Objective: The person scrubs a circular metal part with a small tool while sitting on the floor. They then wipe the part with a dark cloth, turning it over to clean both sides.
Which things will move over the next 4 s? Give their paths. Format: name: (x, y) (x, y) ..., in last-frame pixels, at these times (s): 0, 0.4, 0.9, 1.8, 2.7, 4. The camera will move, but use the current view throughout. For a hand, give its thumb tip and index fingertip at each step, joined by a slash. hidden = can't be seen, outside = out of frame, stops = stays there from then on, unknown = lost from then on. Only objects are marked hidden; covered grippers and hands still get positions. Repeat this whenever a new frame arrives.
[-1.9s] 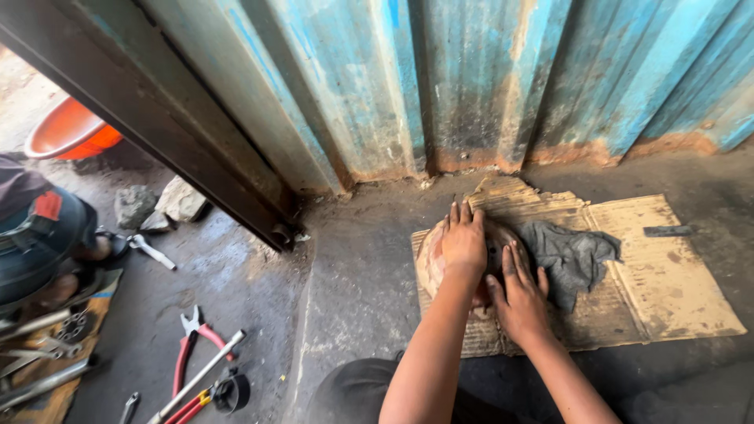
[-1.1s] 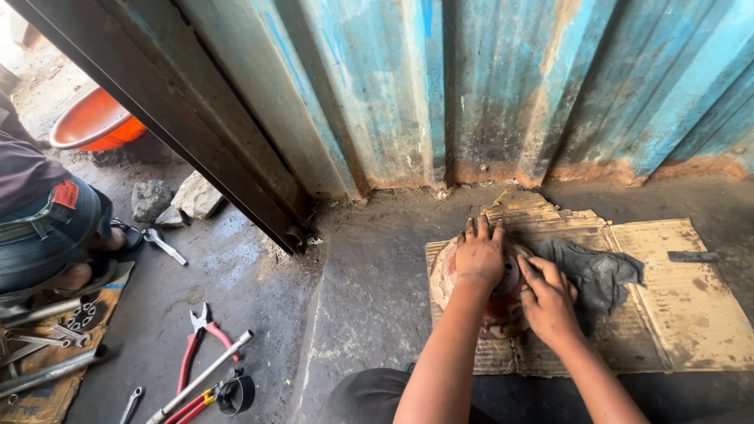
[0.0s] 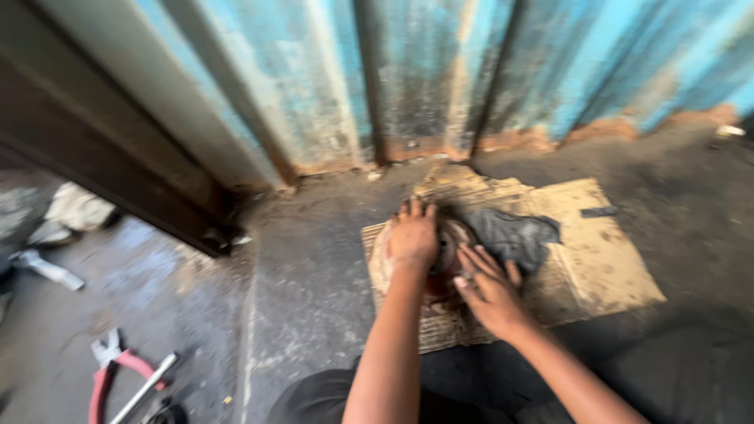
left hand: (427, 223)/(430, 204) (427, 222)/(431, 200) (429, 222)/(432, 201) (432, 223)/(432, 197) (332, 168)/(298, 115) (267, 147)/(244, 131)
right hand: (457, 273)/(459, 246) (460, 276)/(462, 247) (465, 263)/(460, 240) (473, 253)/(461, 238) (461, 247)/(453, 226) (450, 266)/(460, 238)

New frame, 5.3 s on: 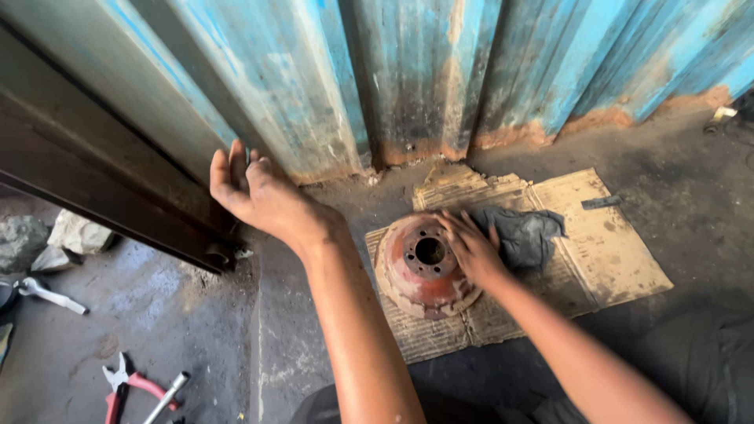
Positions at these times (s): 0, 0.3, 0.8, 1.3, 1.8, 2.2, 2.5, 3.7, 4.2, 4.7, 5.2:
rusty red metal brake drum: (429, 264) (429, 264) (431, 256) (431, 254) (430, 254) (437, 257) (436, 255) (436, 259) (438, 254) (441, 256) (449, 243)
small piece of sandpaper: hidden hidden hidden hidden hidden hidden hidden (473, 258) (488, 239) (493, 229) (487, 228)
left hand: (257, 163)/(224, 149) (298, 153)/(259, 153) (430, 203)/(402, 171) (431, 204)/(400, 172) (431, 204)/(400, 172) (430, 199)/(402, 170) (437, 198)/(400, 172) (433, 198)/(398, 175) (424, 202)/(419, 188) (436, 237)/(439, 198) (423, 229)/(410, 163)
right hand: (450, 232)/(443, 215) (467, 248)/(456, 229) (465, 254)/(459, 234) (459, 242)/(453, 223) (454, 231)/(451, 214) (463, 244)/(458, 223) (477, 271)/(468, 246) (484, 249)/(487, 244) (497, 243)/(492, 235) (507, 228)/(499, 227) (497, 231)/(491, 226)

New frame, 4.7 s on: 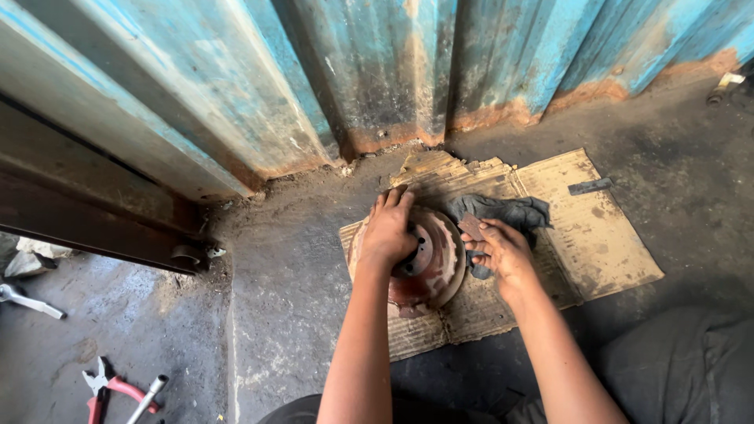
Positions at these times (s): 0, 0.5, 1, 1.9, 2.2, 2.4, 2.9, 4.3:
rusty red metal brake drum: (410, 258) (411, 246) (391, 248) (410, 266) (410, 269) (413, 268) stops
small piece of sandpaper: (470, 226) (464, 226) (450, 229) hidden hidden hidden hidden (442, 230)
left hand: (408, 237)/(412, 194) (391, 230)/(375, 160) (371, 232)/(323, 202) (408, 247)/(357, 201) (407, 244)/(361, 200) (410, 250)/(363, 203) (414, 243)/(363, 204) (411, 249)/(372, 209)
right hand: (484, 225)/(477, 224) (473, 229)/(468, 223) (459, 234)/(458, 226) (441, 270)/(443, 241) (430, 239)/(427, 218) (447, 276)/(449, 243) (432, 262)/(448, 217) (437, 230)/(437, 221)

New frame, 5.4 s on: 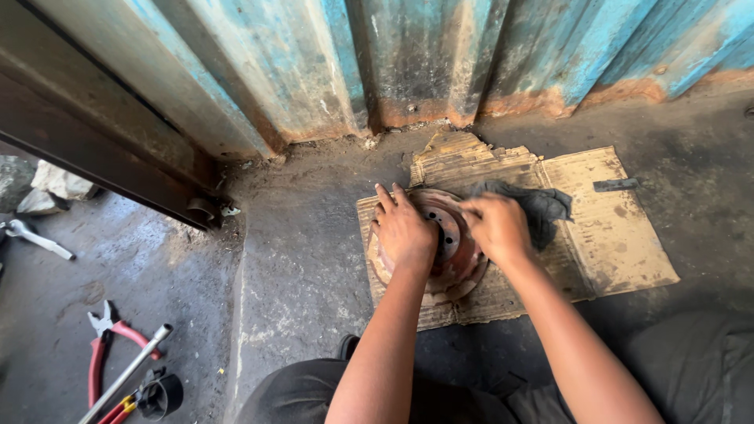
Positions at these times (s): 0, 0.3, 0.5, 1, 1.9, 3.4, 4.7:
left hand: (425, 227)/(392, 186) (429, 226)/(392, 188) (423, 225)/(391, 186) (427, 219)/(397, 186) (427, 213)/(396, 184) (424, 215)/(405, 190) (431, 216)/(456, 170)
right hand: (466, 216)/(462, 206) (466, 210)/(452, 200) (482, 228)/(464, 216) (463, 207)/(449, 193) (460, 200)/(448, 190) (472, 209)/(457, 202) (478, 267)/(475, 256)

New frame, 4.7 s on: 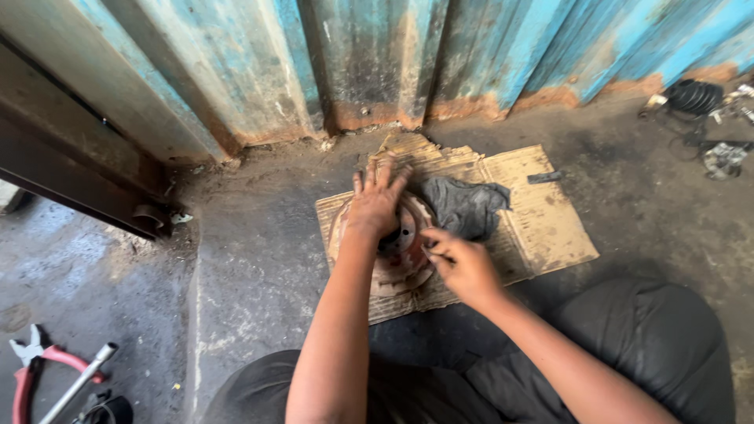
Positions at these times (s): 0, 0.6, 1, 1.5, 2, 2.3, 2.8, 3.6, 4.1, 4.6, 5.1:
rusty red metal brake drum: (388, 240) (394, 240) (397, 240) (399, 242) (407, 235) (415, 253) (410, 240) (394, 241) (397, 251) (443, 229) (433, 221)
small piece of sandpaper: (426, 247) (459, 216) (464, 214) (463, 220) (463, 210) (470, 204) (478, 200) (483, 195) (516, 223) (497, 200) (468, 208)
left hand: (388, 211)/(408, 167) (394, 218)/(397, 156) (388, 218)/(373, 149) (383, 218)/(404, 164) (434, 234)/(407, 228) (399, 199)/(388, 223) (370, 206)/(382, 218) (427, 222)/(390, 219) (400, 244)/(382, 252) (444, 213)/(424, 217) (432, 182)/(410, 194)
right hand: (433, 253)/(430, 242) (468, 216)/(473, 201) (473, 215)/(476, 201) (472, 218)/(476, 206) (472, 209)/(476, 198) (481, 201)/(484, 190) (489, 199)/(491, 190) (494, 198)/(496, 187) (538, 222)/(539, 210) (509, 201)/(512, 184) (475, 209)/(470, 194)

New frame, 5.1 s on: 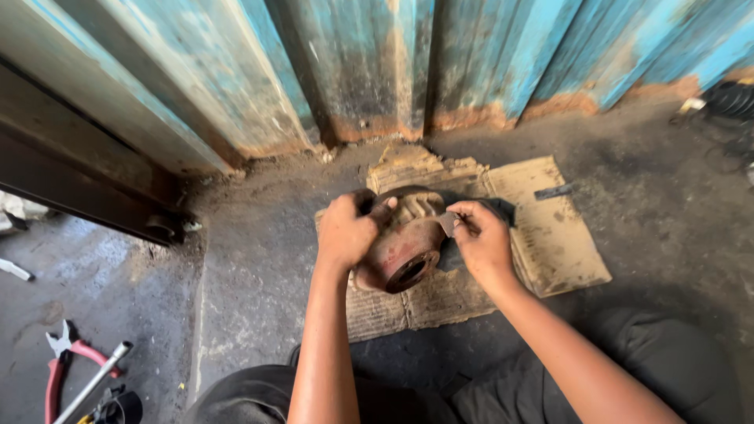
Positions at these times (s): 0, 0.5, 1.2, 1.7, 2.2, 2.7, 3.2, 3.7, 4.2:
rusty red metal brake drum: (398, 240) (402, 237) (408, 241) (412, 247) (412, 248) (369, 241) (391, 244) (391, 250) (401, 252)
small piece of sandpaper: (448, 223) (454, 198) hidden hidden hidden hidden hidden hidden hidden
left hand: (395, 199)/(377, 210) (382, 198)/(383, 202) (409, 224)/(400, 216) (410, 237)/(405, 225) (418, 205)/(392, 219) (355, 172)/(352, 172) (375, 207)/(392, 176) (395, 215)/(396, 182) (395, 203)/(381, 202)
right hand: (455, 223)/(450, 207) (459, 200)/(461, 191) (451, 210)/(430, 196) (443, 216)/(430, 209) (451, 208)/(443, 198) (431, 232)/(424, 225) (458, 203)/(450, 194) (452, 217)/(436, 210) (453, 208)/(439, 201)

